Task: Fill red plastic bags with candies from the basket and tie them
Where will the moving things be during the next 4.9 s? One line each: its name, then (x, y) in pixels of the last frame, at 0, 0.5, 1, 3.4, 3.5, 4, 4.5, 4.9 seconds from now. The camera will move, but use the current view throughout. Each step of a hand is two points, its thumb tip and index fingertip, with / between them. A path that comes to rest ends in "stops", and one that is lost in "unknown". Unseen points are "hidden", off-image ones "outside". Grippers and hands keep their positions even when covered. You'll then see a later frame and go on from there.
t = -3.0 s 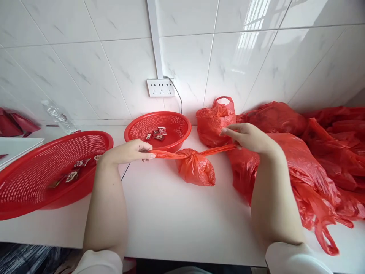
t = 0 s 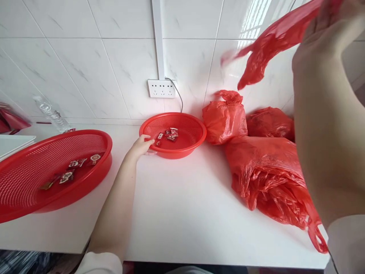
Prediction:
red plastic bag: hidden (210, 128) (224, 138) (181, 175) (181, 174) (181, 181) stops
red perforated plastic basket: (173, 135) (173, 135) (173, 135) (173, 135) (173, 135) (175, 133) (173, 132) (170, 123)
left hand: (156, 141)/(152, 137) (160, 128)/(160, 119) (177, 149)/(182, 153) (164, 174)/(168, 172) (162, 184)/(169, 174) (165, 144)/(179, 160) (165, 158)/(167, 154) (166, 161)/(169, 156)

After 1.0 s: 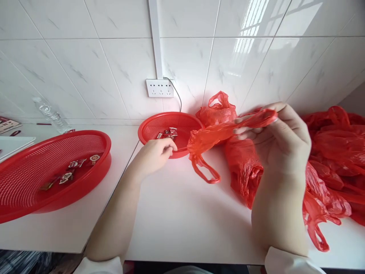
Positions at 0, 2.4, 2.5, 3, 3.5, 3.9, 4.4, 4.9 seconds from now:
red plastic bag: (220, 137) (179, 174) (179, 174) (179, 182) stops
red perforated plastic basket: (170, 133) (170, 133) (170, 133) (173, 133) (171, 132) (168, 123) (177, 116) (173, 119)
bunch of small wrapped candies: (165, 135) (165, 135) (165, 135) (165, 135) (165, 135) (165, 135) (171, 149) (175, 156)
left hand: (174, 148)/(179, 152) (163, 174)/(166, 171) (161, 184)/(168, 174) (163, 144)/(178, 160) (163, 158)/(166, 154) (165, 161)/(167, 156) (170, 165)/(170, 164) (167, 162)/(168, 162)
right hand: (262, 118)/(262, 118) (203, 180)/(189, 170) (203, 181)/(187, 169) (185, 169)/(179, 169) (188, 169)/(181, 169) (193, 151)/(190, 153) (175, 172)/(173, 156) (177, 159)/(173, 156)

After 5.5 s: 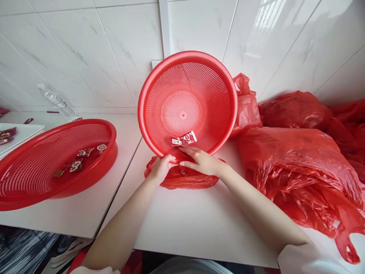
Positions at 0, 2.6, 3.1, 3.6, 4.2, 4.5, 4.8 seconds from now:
red perforated plastic basket: (187, 107) hidden (179, 104) (190, 104) (152, 98) (170, 83) (201, 62)
red and white candy packet: (188, 139) (188, 139) (188, 139) (185, 152) (184, 164) stops
right hand: (183, 164)/(178, 149) (189, 149)/(185, 144) (189, 151)/(189, 154) (188, 159)/(184, 149) (194, 150)/(186, 136) (204, 136)/(212, 126) (227, 124)/(239, 114)

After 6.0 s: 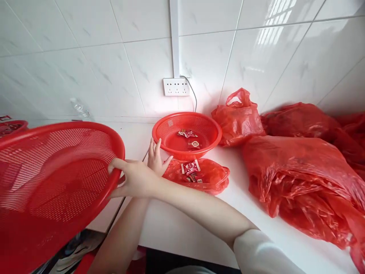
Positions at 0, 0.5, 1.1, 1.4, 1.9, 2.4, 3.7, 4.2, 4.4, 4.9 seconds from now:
red plastic bag: (197, 176) (197, 176) (192, 178) (199, 180) (203, 177) (194, 179) (205, 148) (191, 154) (195, 157) (203, 175)
red perforated plastic basket: (51, 186) (73, 167) (78, 160) stops
right hand: (105, 197)/(109, 175) (106, 179)/(114, 156) (215, 166)/(214, 165) (229, 167)/(230, 173) (238, 146)/(237, 149) (195, 176)/(194, 164) (285, 128)/(289, 118) (227, 147)/(218, 126) (231, 139)/(225, 143) (213, 148)/(208, 148)

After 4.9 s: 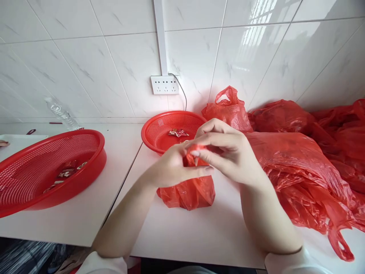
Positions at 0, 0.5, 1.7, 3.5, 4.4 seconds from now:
red plastic bag: (187, 185) (187, 178) (183, 170) (202, 174) outside
left hand: (212, 167)/(210, 160) (193, 139)/(201, 157) (181, 147)/(193, 146) (164, 158)/(173, 162) unknown
right hand: (202, 150)/(197, 149) (208, 152)/(204, 136) (192, 150)/(182, 135) unknown

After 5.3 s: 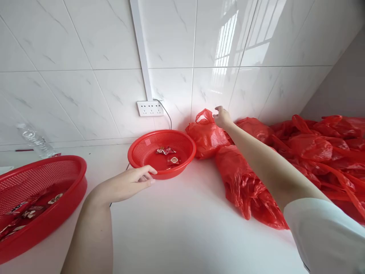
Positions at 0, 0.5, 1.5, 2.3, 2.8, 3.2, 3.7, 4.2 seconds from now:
red plastic bag: hidden (209, 91) (165, 176) (180, 191) (172, 207) (170, 206) (173, 218) (175, 210)
left hand: (154, 179)/(157, 177) (149, 168)/(153, 166) (162, 179)/(148, 150) (183, 210)/(188, 203) (162, 216)/(162, 205) (150, 221)/(153, 208) (156, 239)/(175, 209) (148, 169)/(161, 180)
right hand: (214, 117)/(214, 113) (216, 98)/(214, 98) (179, 182)/(172, 187) (189, 203)/(186, 205) (177, 196)/(179, 197) (195, 207)/(187, 198) (190, 223)/(170, 195) (179, 206)/(169, 196)

